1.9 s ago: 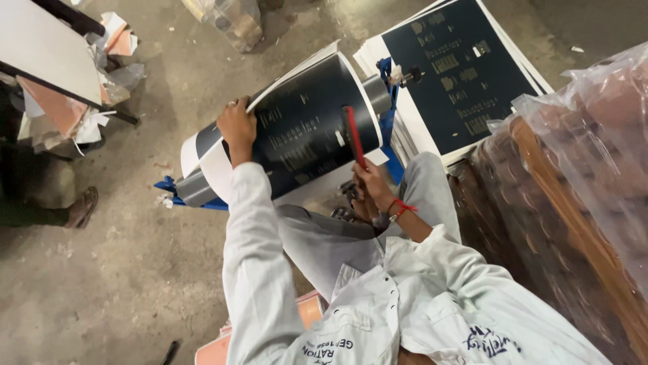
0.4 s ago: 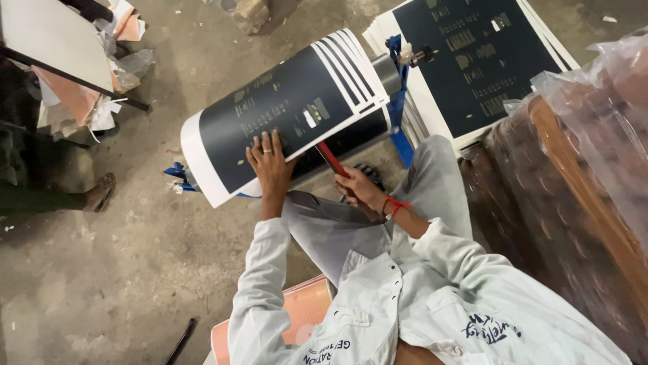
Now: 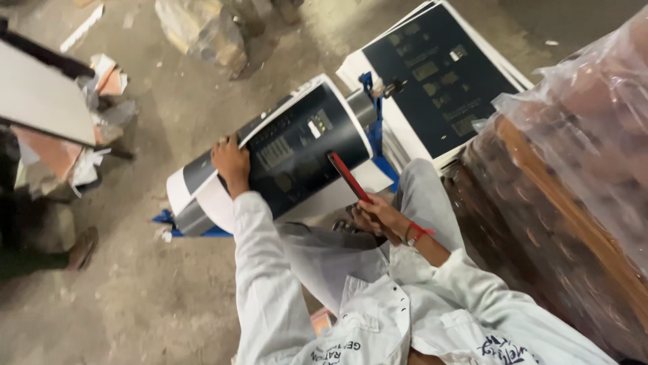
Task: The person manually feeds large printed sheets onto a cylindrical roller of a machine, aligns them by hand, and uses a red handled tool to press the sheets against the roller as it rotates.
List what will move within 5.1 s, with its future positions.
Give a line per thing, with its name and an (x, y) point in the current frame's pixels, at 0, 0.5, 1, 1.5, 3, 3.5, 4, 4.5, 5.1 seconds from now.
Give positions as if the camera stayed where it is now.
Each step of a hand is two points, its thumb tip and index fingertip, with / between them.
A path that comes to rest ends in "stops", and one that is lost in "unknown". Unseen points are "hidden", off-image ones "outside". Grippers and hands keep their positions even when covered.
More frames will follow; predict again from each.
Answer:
red-handled tool: (359, 193) (372, 195) (373, 146) (328, 189) (343, 215) (350, 192) (381, 203) (381, 171) (348, 201)
bundle of dark printed sheets: (258, 127) (268, 140) (263, 140) (276, 136) (284, 151) (258, 131) (262, 140) (266, 143) (276, 154)
left hand: (241, 144)/(234, 131) (273, 177)/(261, 161) (264, 165)/(253, 142) (273, 175)/(265, 153) (287, 199)/(280, 176) (247, 152)/(239, 135) (267, 174)/(258, 162) (269, 181)/(255, 158) (282, 192)/(262, 171)
right hand: (360, 201)/(361, 207) (369, 206)/(368, 212) (364, 158)/(361, 161) (326, 199)/(326, 205) (337, 218)/(336, 224) (356, 201)/(356, 209) (383, 214)/(382, 220) (382, 181)/(380, 187) (346, 202)/(347, 210)

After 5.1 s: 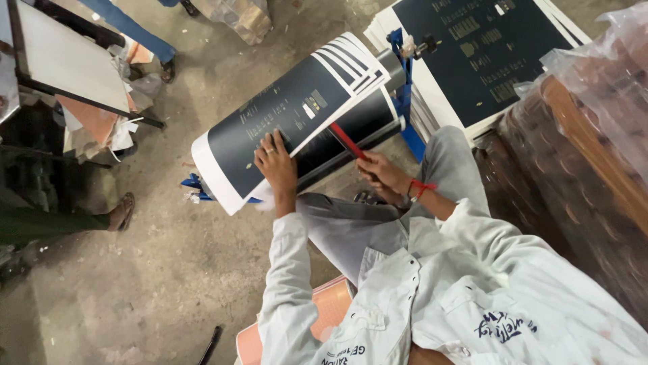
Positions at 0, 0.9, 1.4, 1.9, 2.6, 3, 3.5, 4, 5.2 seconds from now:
red-handled tool: (359, 154) (437, 217) (414, 232) stops
bundle of dark printed sheets: (289, 114) (289, 121) (291, 137) (316, 158) (275, 154) (266, 184) (294, 153) (322, 190) (350, 165)
left hand: (296, 153)/(275, 131) (295, 166)/(286, 141) (341, 211)/(332, 187) (249, 232)/(240, 238) (247, 230)/(259, 203) (258, 226)/(259, 205) (281, 216)/(291, 190) (221, 237)/(225, 223) (211, 211)/(233, 203)
right hand: (359, 162)/(360, 170) (430, 205)/(429, 187) (376, 159)/(360, 157) (426, 180)/(407, 176) (358, 142)/(358, 126) (347, 170)/(340, 142) (377, 160)/(376, 145) (426, 107)/(425, 90) (424, 97)/(421, 89)

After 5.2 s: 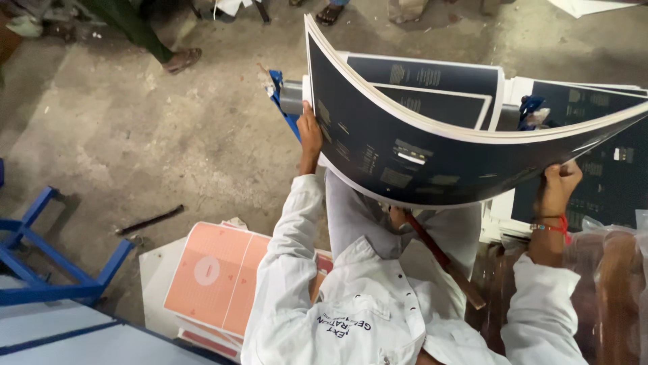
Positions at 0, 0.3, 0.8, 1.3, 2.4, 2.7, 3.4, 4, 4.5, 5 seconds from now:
bundle of dark printed sheets: (440, 162) (456, 105) (457, 54) (436, 89) (451, 101) (466, 107) (452, 108) (518, 87) outside outside
left hand: (303, 104)/(319, 113) (303, 104)/(309, 107) (324, 116)/(304, 111) (388, 148)/(391, 149) (430, 122)/(400, 75) (418, 83)/(388, 47) (310, 124)/(310, 121) (351, 138)/(341, 131) outside unknown
right hand: (557, 160)/(558, 152) (539, 157)/(550, 149) (567, 133)/(598, 119) (411, 158)/(385, 120) (512, 139)/(514, 136) (509, 167)/(512, 159) (517, 190)/(525, 189) (508, 208)/(514, 211) (615, 202)/(621, 202) (637, 200)/(629, 214)

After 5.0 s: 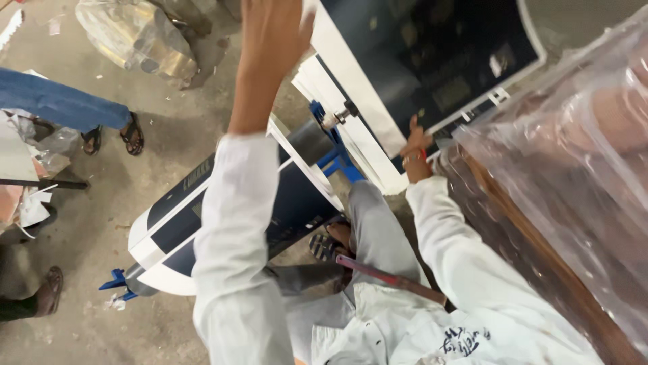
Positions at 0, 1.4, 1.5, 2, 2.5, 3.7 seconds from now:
red-handled tool: (391, 280) (374, 269) (373, 267) (375, 265) (389, 262) (393, 246)
bundle of dark printed sheets: (420, 51) (305, 186) stops
bundle of dark printed sheets: (268, 198) (210, 199) (211, 200) (215, 198) (217, 204) (213, 203)
right hand: (415, 111)/(423, 119) (371, 287)/(381, 264) (371, 286)/(380, 265) (369, 285)/(376, 269) (380, 284)/(389, 277) (379, 269)/(387, 267)

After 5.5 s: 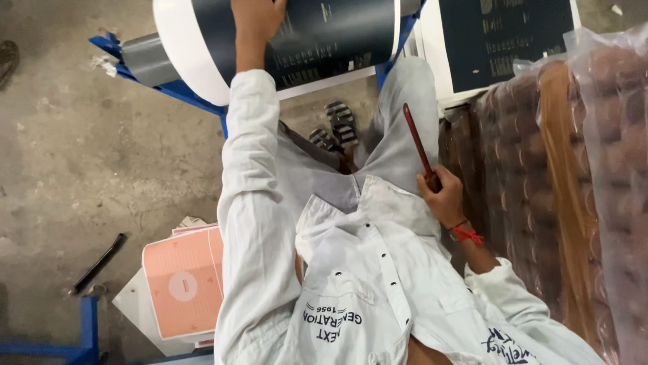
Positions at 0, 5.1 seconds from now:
red-handled tool: (425, 164) (354, 79)
right hand: (418, 175)/(428, 179) (352, 70)/(348, 84)

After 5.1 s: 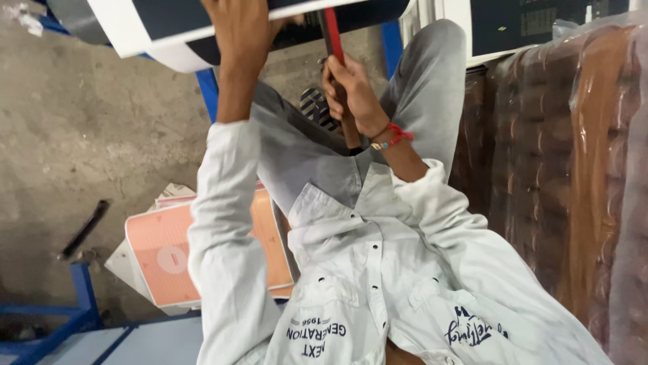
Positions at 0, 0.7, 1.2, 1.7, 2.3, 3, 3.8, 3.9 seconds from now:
red-handled tool: (338, 67) (385, 56) (395, 56) (390, 12) (371, 28) (379, 37) (362, 82) (372, 91)
bundle of dark printed sheets: (258, 15) outside outside outside outside (260, 1) outside outside
right hand: (336, 56)/(331, 73) (384, 63)/(377, 79) (393, 63)/(383, 78) (389, 5)/(376, 22) (372, 25)/(359, 37) (376, 42)/(359, 56) (360, 83)/(358, 105) (370, 92)/(366, 113)

